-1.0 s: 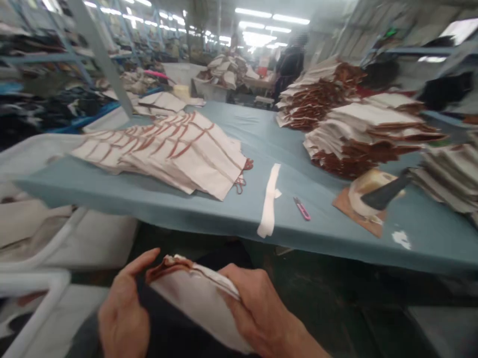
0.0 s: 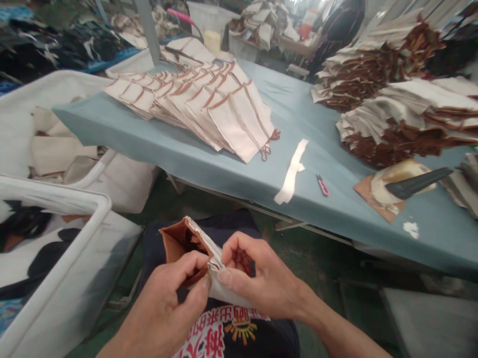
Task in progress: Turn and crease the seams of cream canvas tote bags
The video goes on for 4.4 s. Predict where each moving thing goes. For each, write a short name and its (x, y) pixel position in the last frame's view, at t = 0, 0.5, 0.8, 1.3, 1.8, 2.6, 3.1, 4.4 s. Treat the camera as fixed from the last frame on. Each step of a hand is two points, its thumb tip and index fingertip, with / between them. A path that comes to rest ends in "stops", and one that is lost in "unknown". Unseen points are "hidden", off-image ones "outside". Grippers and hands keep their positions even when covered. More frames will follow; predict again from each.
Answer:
cream canvas tote bag with brown lining: (203, 261) (225, 266) (229, 263) (233, 261) (223, 250) (200, 264) (200, 267) (214, 270)
left hand: (211, 272)/(214, 292) (218, 269)/(225, 293) (220, 264)/(229, 285) (223, 264)/(229, 286) (219, 264)/(234, 268) (210, 261)/(215, 279) (207, 263)/(210, 281) (216, 288)/(206, 313)
right hand: (212, 281)/(225, 272) (222, 283)/(227, 273) (220, 271)/(227, 268) (233, 268)/(235, 273) (229, 268)/(231, 258) (216, 273)/(216, 266) (223, 273)/(226, 272) (212, 281)/(211, 302)

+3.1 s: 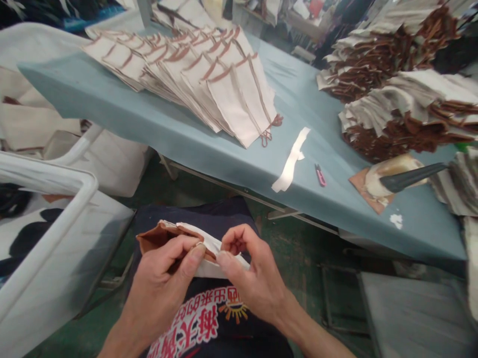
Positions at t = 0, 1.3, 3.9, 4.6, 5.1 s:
cream canvas tote bag with brown lining: (196, 249) (206, 257) hidden (271, 207) (276, 205)
left hand: (203, 245)/(205, 263) (212, 270)/(201, 293) unknown
right hand: (219, 255)/(222, 255) (209, 263)/(206, 283) (283, 188)/(284, 174) (288, 176)/(280, 181) (294, 165)/(291, 173)

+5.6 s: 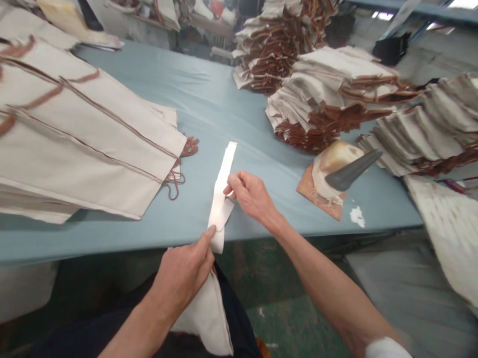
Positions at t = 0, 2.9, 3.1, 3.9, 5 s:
cream canvas tote bag with brown lining: (203, 310) outside outside hidden hidden
white fabric strip: (222, 194) outside outside hidden hidden
left hand: (203, 249)/(213, 230) outside/(172, 326) outside/(133, 350) unknown
right hand: (229, 179)/(227, 191) outside/(187, 336) outside/(189, 341) unknown

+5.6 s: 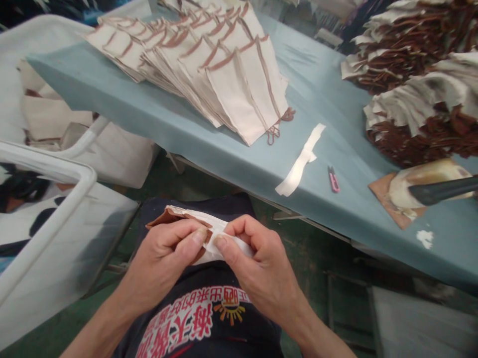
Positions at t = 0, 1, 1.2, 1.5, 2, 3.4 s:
cream canvas tote bag with brown lining: (200, 235) (193, 226) (195, 227) (192, 239) (201, 265) (199, 279)
white fabric strip: (223, 241) (214, 245) (216, 253) (218, 266) (209, 272) (187, 310)
left hand: (203, 231)/(193, 263) (199, 236)/(206, 248) (201, 240)/(209, 253) (201, 239)/(201, 255) (205, 246)/(197, 266) (186, 252)/(190, 271)
right hand: (216, 238)/(224, 251) (202, 230)/(217, 241) (204, 232)/(215, 245) (199, 233)/(207, 245) (203, 242)/(219, 259) (183, 263)/(212, 267)

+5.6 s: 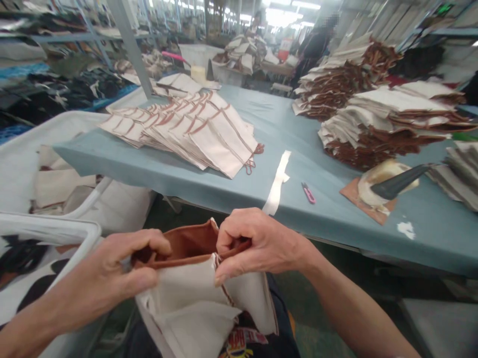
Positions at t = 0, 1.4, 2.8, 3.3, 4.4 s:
cream canvas tote bag with brown lining: (203, 290) (215, 293) (203, 301) (205, 298) (199, 302)
left hand: (154, 256)/(159, 266) (202, 253)/(189, 289) (191, 271)/(189, 296) (197, 269)/(192, 293) (192, 277)/(180, 298)
right hand: (198, 293)/(235, 258) (208, 266)/(227, 266) (198, 269)/(202, 272) (204, 265)/(211, 274) (207, 261)/(210, 272)

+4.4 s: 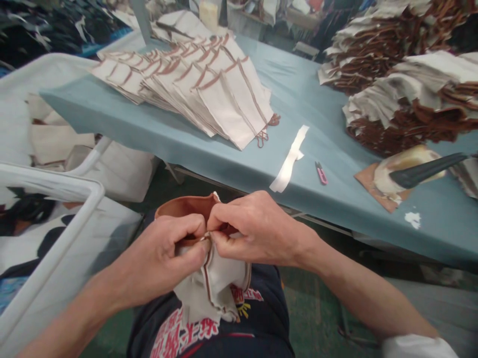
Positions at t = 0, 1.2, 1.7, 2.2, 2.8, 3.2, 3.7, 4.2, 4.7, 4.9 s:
cream canvas tote bag with brown lining: (208, 264) (221, 248) (223, 246) (217, 247) (212, 248) (218, 248) (225, 247) (224, 247) (220, 244) (218, 246)
left hand: (200, 240)/(188, 258) (188, 228)/(208, 235) (209, 229)/(211, 235) unknown
right hand: (217, 227)/(219, 237) (220, 232)/(220, 232) (232, 231)/(231, 238) (232, 227)/(229, 236) (232, 230)/(245, 230) (224, 235)/(237, 238) (226, 231)/(235, 228) (220, 228)/(228, 229) (226, 220)/(227, 225) (221, 221)/(223, 226)

